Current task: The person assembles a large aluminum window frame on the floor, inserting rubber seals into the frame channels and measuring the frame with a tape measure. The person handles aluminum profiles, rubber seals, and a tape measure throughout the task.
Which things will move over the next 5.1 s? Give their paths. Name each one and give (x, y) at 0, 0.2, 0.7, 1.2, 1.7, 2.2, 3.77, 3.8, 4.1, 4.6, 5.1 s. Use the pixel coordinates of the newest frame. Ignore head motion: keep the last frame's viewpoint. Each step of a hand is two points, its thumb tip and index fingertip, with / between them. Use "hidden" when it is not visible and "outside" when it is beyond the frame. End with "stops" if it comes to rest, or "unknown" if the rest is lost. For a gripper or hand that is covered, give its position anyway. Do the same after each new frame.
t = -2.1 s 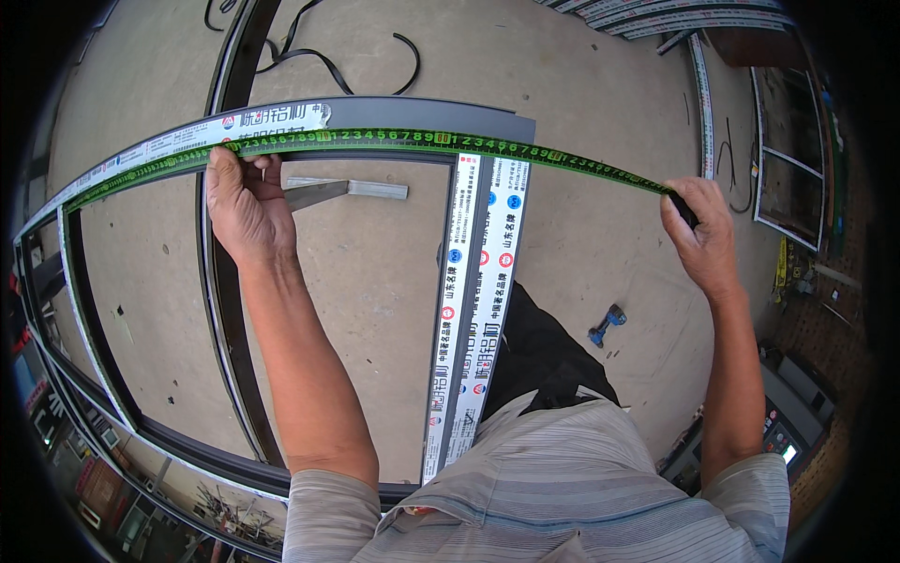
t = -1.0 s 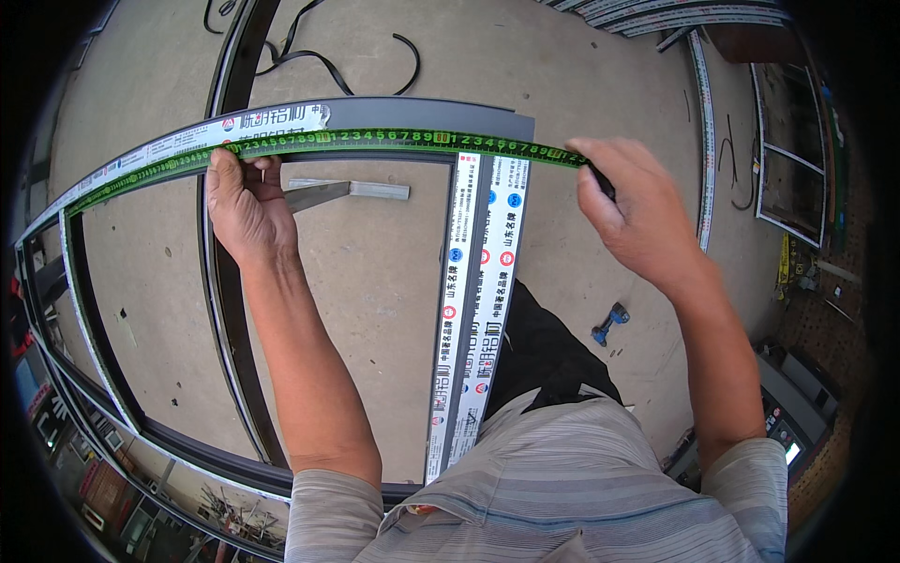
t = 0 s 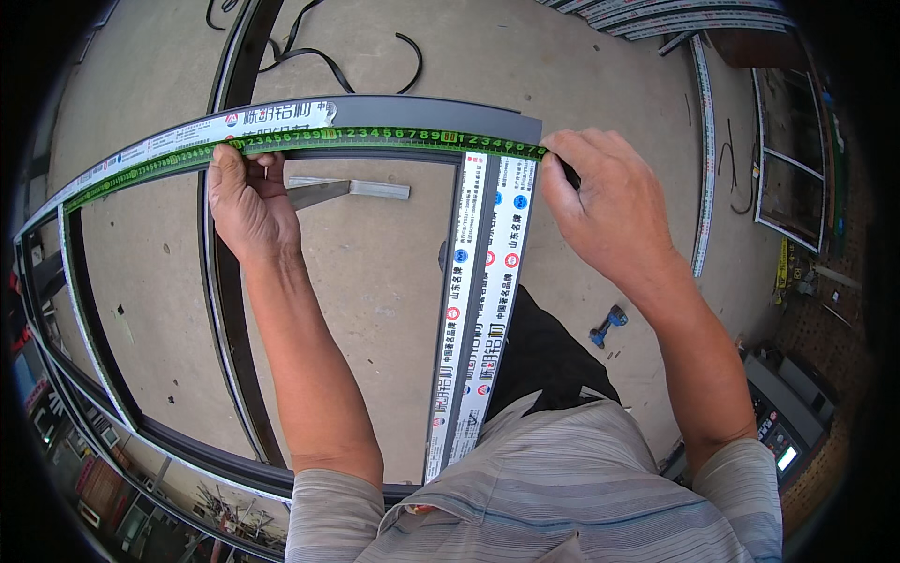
green tape measure with black case: (345, 137) (344, 136) (343, 136) (339, 136) (266, 182) (258, 320) (260, 472) (261, 473) (263, 479) (338, 497) (353, 497)
left hand: (218, 145)/(234, 136) (218, 146)/(235, 137) (216, 146)/(235, 135) (222, 146)/(236, 133) (211, 188)/(236, 181) (309, 386)/(327, 378) (318, 472)/(317, 474) (318, 472)/(317, 475) (313, 471)/(313, 475) (302, 480)/(305, 481) (297, 479)/(302, 476)
right hand: (555, 165)/(554, 155) (555, 165)/(554, 155) (555, 163)/(553, 156) (553, 162)/(553, 155) (576, 212)/(576, 197) (585, 321)/(581, 304) (485, 485)/(485, 477) (484, 485)/(484, 478) (476, 493)/(475, 488) (468, 499)/(468, 494) (466, 499)/(467, 496)

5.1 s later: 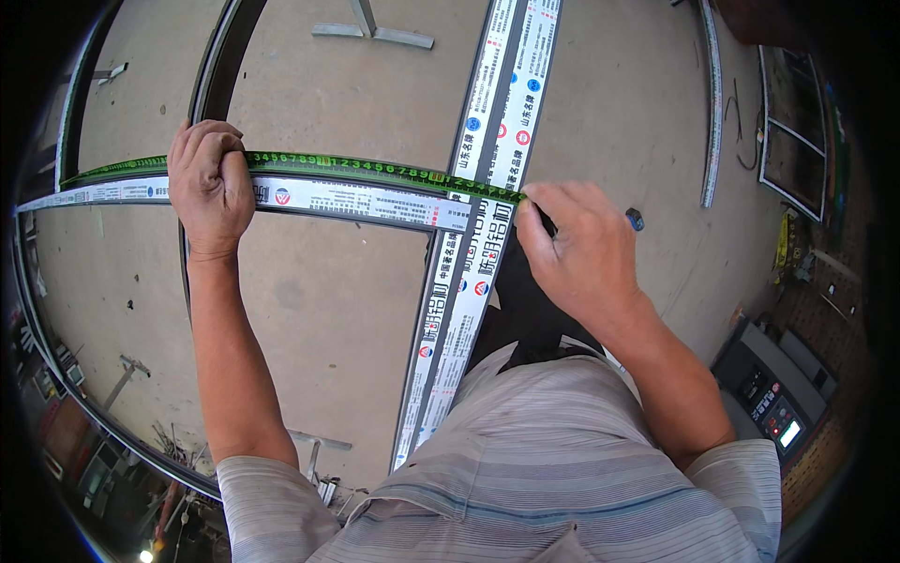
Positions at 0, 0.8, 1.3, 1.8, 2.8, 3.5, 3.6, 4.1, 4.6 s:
green tape measure with black case: (309, 163) (310, 164) (310, 164) (309, 164) (303, 162) (295, 163) (291, 165) (230, 252) (324, 447)
right hand: (532, 209)/(532, 205) (530, 209)/(533, 207) (529, 209)/(532, 207) (530, 209)/(532, 207) (529, 208)/(534, 208) (534, 215)/(538, 203) (536, 217)/(540, 203) (538, 236)/(528, 212) (555, 288)/(541, 271)

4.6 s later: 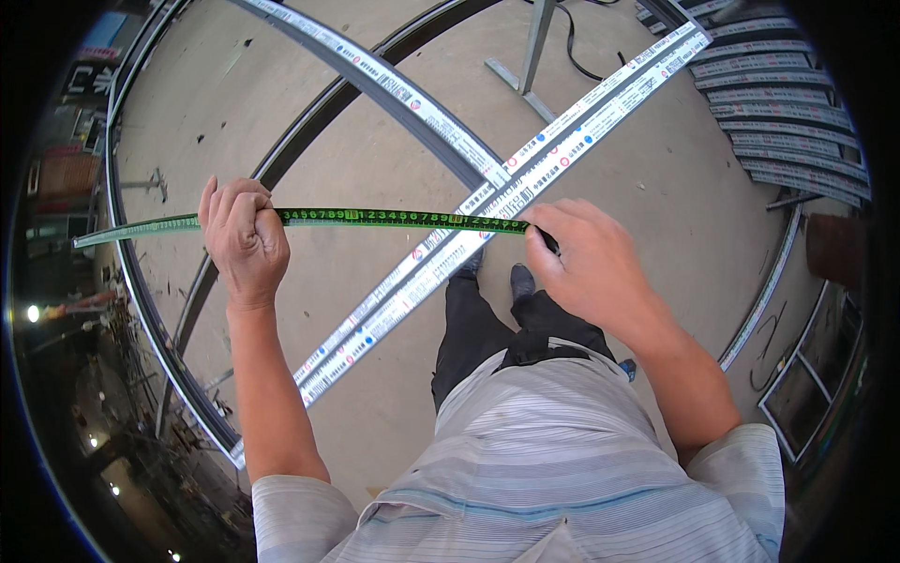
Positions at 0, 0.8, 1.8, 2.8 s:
green tape measure with black case: (321, 217) (294, 463) (309, 549) (214, 514)
left hand: (256, 206)/(266, 210) (276, 464)/(278, 465) (428, 484)/(431, 476) (307, 522)/(312, 519)
right hand: (538, 237)/(535, 228) (421, 407)/(428, 388) (323, 496)/(326, 485) (234, 494)/(241, 493)

